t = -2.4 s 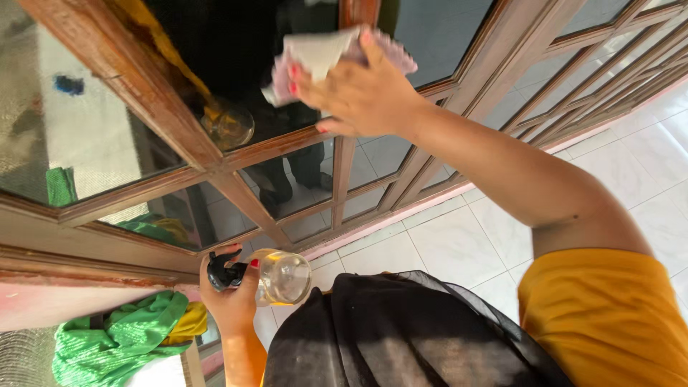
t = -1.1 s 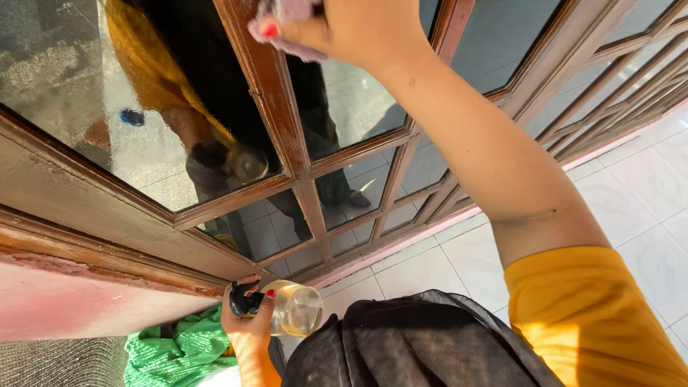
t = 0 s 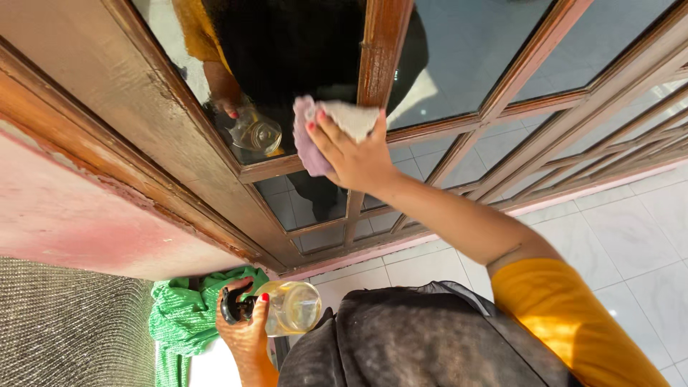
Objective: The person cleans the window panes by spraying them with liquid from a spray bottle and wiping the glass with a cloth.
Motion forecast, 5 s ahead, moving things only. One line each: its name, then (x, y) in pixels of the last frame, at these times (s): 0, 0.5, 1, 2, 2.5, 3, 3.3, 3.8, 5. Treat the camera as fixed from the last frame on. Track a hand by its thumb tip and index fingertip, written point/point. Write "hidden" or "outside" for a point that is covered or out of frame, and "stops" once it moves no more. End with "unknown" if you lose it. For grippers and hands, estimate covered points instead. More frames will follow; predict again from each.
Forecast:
clear spray bottle with black trigger: (277, 307) (230, 349) outside outside outside outside outside (302, 256) (339, 126)
pink and grey cleaning cloth: (331, 131) (225, 169) (26, 157) (184, 376) outside outside (300, 340) (385, 257) (406, 203)
left hand: (264, 296)/(247, 284) (213, 341)/(193, 332) outside outside outside outside outside (287, 254)/(265, 233) (346, 123)/(333, 84)
right hand: (320, 161)/(313, 115) (241, 179)/(191, 163) (92, 175)/(33, 138) (222, 313)/(164, 359) outside (259, 365)/(254, 378) (301, 319)/(294, 326) (390, 237)/(379, 238) (416, 180)/(406, 180)

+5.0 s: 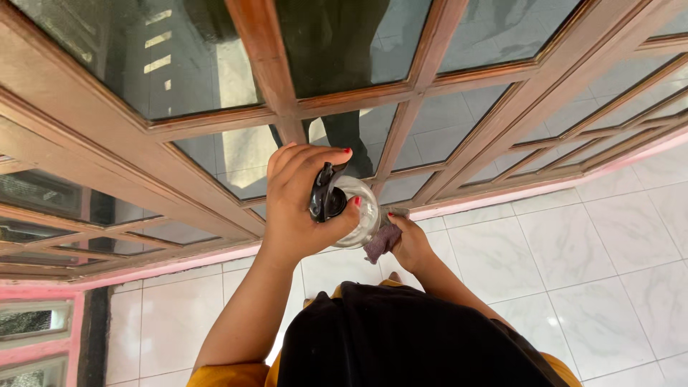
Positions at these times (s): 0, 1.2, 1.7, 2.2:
clear spray bottle with black trigger: (345, 209) (273, 263) (219, 277) (243, 271)
pink and grey cleaning cloth: (383, 238) hidden (334, 10) (325, 24)
left hand: (352, 202)/(343, 164) (270, 248)/(255, 221) (206, 266)/(178, 248) (226, 261)/(202, 242)

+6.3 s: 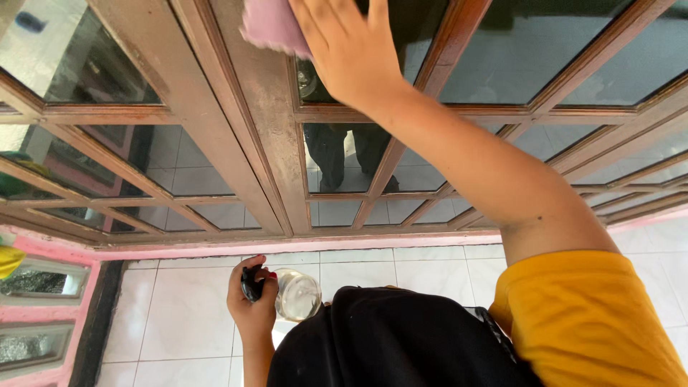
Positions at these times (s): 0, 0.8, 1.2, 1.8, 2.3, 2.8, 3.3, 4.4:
clear spray bottle with black trigger: (287, 293) (301, 325) (327, 352) outside outside (285, 347) (307, 287) (326, 265)
pink and grey cleaning cloth: (282, 24) (351, 217) (339, 264) (331, 279) (324, 339) (326, 322) (343, 293) (354, 284)
left hand: (268, 280)/(258, 262) (279, 311)/(268, 296) (302, 340)/(287, 329) (278, 383)/(259, 381) outside (270, 348)/(220, 347) (292, 284)/(265, 265) (323, 268)/(297, 242)
right hand: (327, 60)/(305, 23) (371, 190)/(359, 190) (341, 249)/(332, 243) (332, 272)/(329, 274) (310, 327)/(313, 336) (322, 303)/(319, 310) (350, 272)/(340, 269) (363, 256)/(351, 252)

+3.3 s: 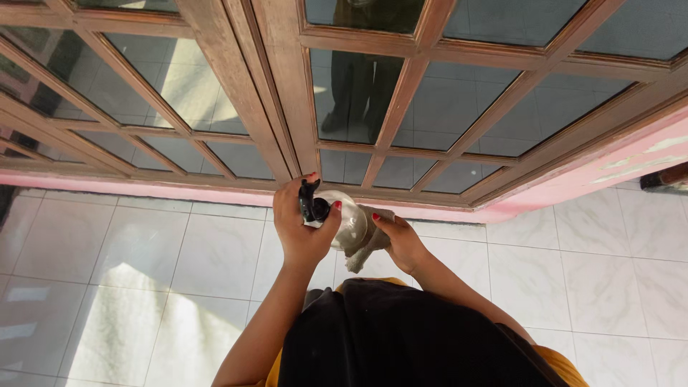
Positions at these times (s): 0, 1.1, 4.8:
clear spray bottle with black trigger: (337, 218) (370, 194) (324, 210)
pink and grey cleaning cloth: (365, 236) (383, 226) (458, 30)
left hand: (331, 205)/(309, 178) (384, 184)/(369, 144) (314, 198)/(300, 172)
right hand: (378, 216)/(366, 212) (399, 200)/(386, 194) (431, 51)/(437, 21)

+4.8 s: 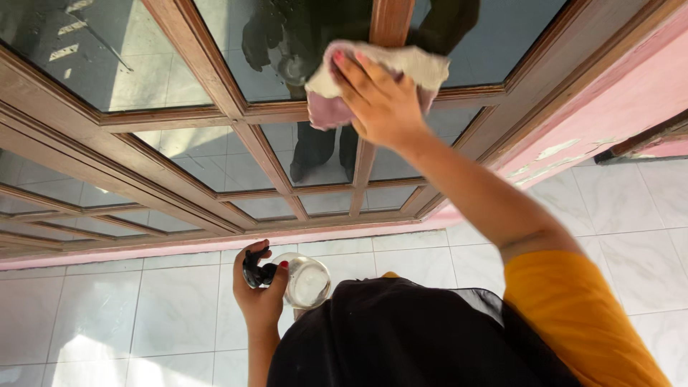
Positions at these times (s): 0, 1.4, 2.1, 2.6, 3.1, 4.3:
clear spray bottle with black trigger: (296, 279) (289, 287) (282, 299) (275, 293) (276, 290) (267, 322)
pink and grey cleaning cloth: (371, 81) (306, 71) (419, 33) (409, 72) (412, 70) (401, 31)
left hand: (283, 270)/(262, 249) (277, 280)/(258, 258) (267, 288)/(246, 273) (262, 280)/(237, 266) (262, 280)/(240, 262) (249, 317)/(225, 300)
right hand: (353, 104)/(348, 80) (297, 150)/(271, 79) (385, 119)/(375, 65) (405, 102)/(382, 64) (395, 112)/(408, 40) (299, 78)/(340, 24)

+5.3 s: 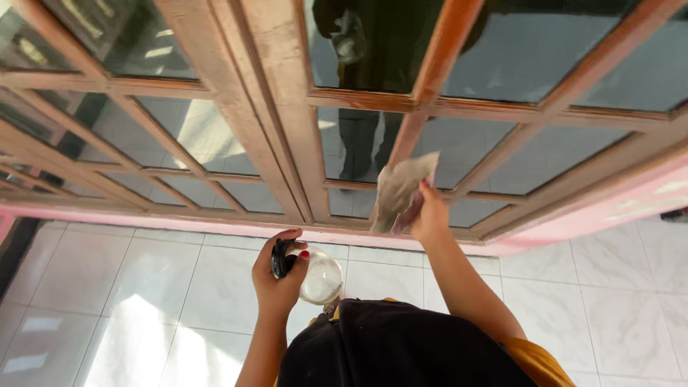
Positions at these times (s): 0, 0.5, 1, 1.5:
clear spray bottle with black trigger: (312, 273) (444, 260) (475, 240) (398, 217)
pink and grey cleaning cloth: (402, 193) (440, 294) (469, 277) (412, 254)
left hand: (301, 255)/(294, 236) (466, 240)/(467, 219) (517, 207)/(496, 183) (410, 209)/(397, 188)
right hand: (423, 181)/(418, 175) (468, 269)/(445, 252) (502, 247)/(480, 228) (429, 221)/(410, 213)

